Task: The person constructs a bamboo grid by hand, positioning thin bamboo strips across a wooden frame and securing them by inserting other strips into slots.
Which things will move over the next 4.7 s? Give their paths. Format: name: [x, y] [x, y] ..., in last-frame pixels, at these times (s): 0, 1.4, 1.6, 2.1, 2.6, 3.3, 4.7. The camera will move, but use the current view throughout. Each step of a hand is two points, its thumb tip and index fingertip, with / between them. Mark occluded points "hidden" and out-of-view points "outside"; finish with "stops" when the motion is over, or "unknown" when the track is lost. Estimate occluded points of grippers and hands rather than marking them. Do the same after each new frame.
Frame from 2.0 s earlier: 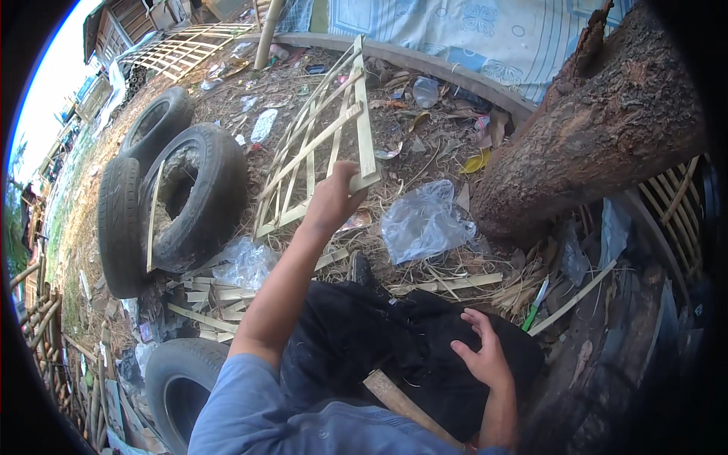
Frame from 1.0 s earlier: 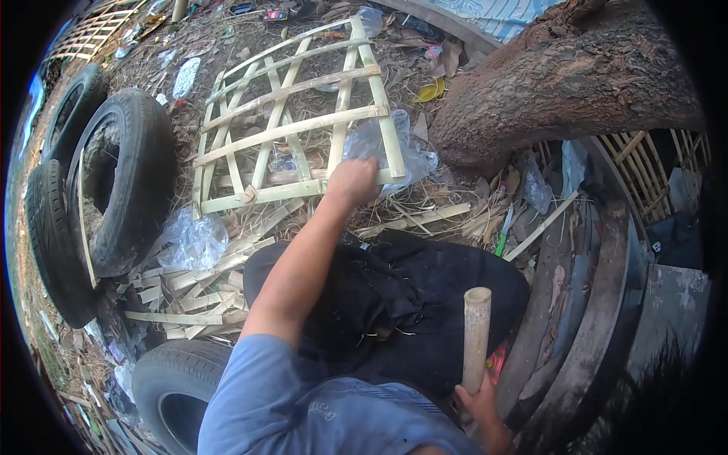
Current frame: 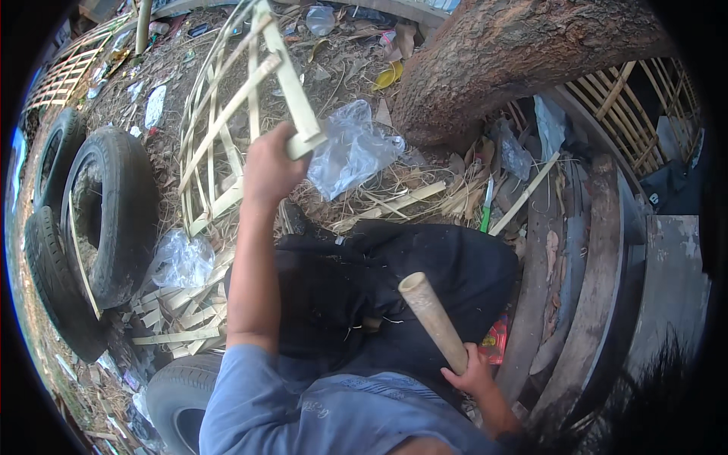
bamboo lattice panel: [233, 114] [245, 141] [247, 136] [170, 98] [167, 94] [167, 104] [169, 90]
thick bamboo tube: [437, 325] [384, 325] stops
left hand: [306, 146]/[299, 136] [346, 185]/[341, 171] [342, 174]/[338, 161] [198, 136]/[194, 131] [173, 146]/[169, 141] [167, 145]/[162, 147] [158, 143]/[155, 143]
right hand: [444, 368]/[465, 347] [417, 375]/[403, 365] [384, 354]/[363, 356] [337, 415]/[310, 417] [330, 405]/[301, 403] [335, 405]/[297, 398] [310, 288]/[307, 265]

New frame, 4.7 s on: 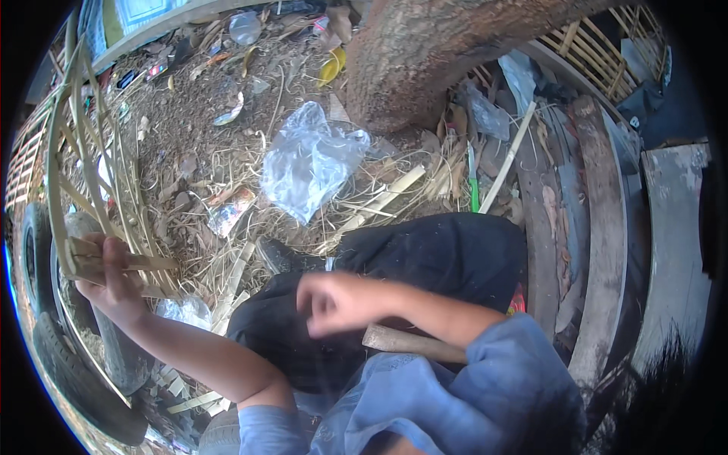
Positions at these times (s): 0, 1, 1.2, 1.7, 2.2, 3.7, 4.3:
bamboo lattice panel: [97, 176] [93, 180] [156, 151] [223, 160] [213, 164] [213, 163] [208, 159]
thick bamboo tube: [416, 345] [416, 345] [416, 345] [416, 345] [416, 345] [436, 349] [469, 231]
clear plastic bag: [311, 159] [459, 145] stops
small gray stone: hidden [298, 186] [298, 186] [315, 176] [330, 168] [314, 170] [314, 170]
left hand: [107, 239]/[105, 238] [131, 227]/[128, 235] [229, 192]/[221, 173] [324, 185]/[315, 176] [300, 187]/[294, 179] [301, 178]/[300, 174] [300, 181]/[300, 175]
right hand: [315, 331]/[305, 306] [443, 170]/[430, 136] [311, 218]/[319, 182] [326, 190]/[334, 167] [330, 190]/[343, 162] [475, 356]/[480, 341] [499, 306]/[513, 274]

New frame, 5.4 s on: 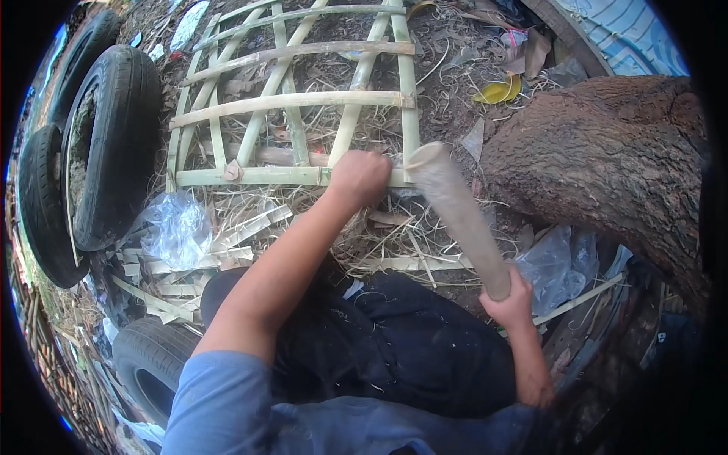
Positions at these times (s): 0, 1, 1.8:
thick bamboo tube: [462, 222] [459, 226] [565, 233]
right hand: [487, 286]/[500, 266] [488, 291]/[500, 270] [498, 295]/[509, 284]

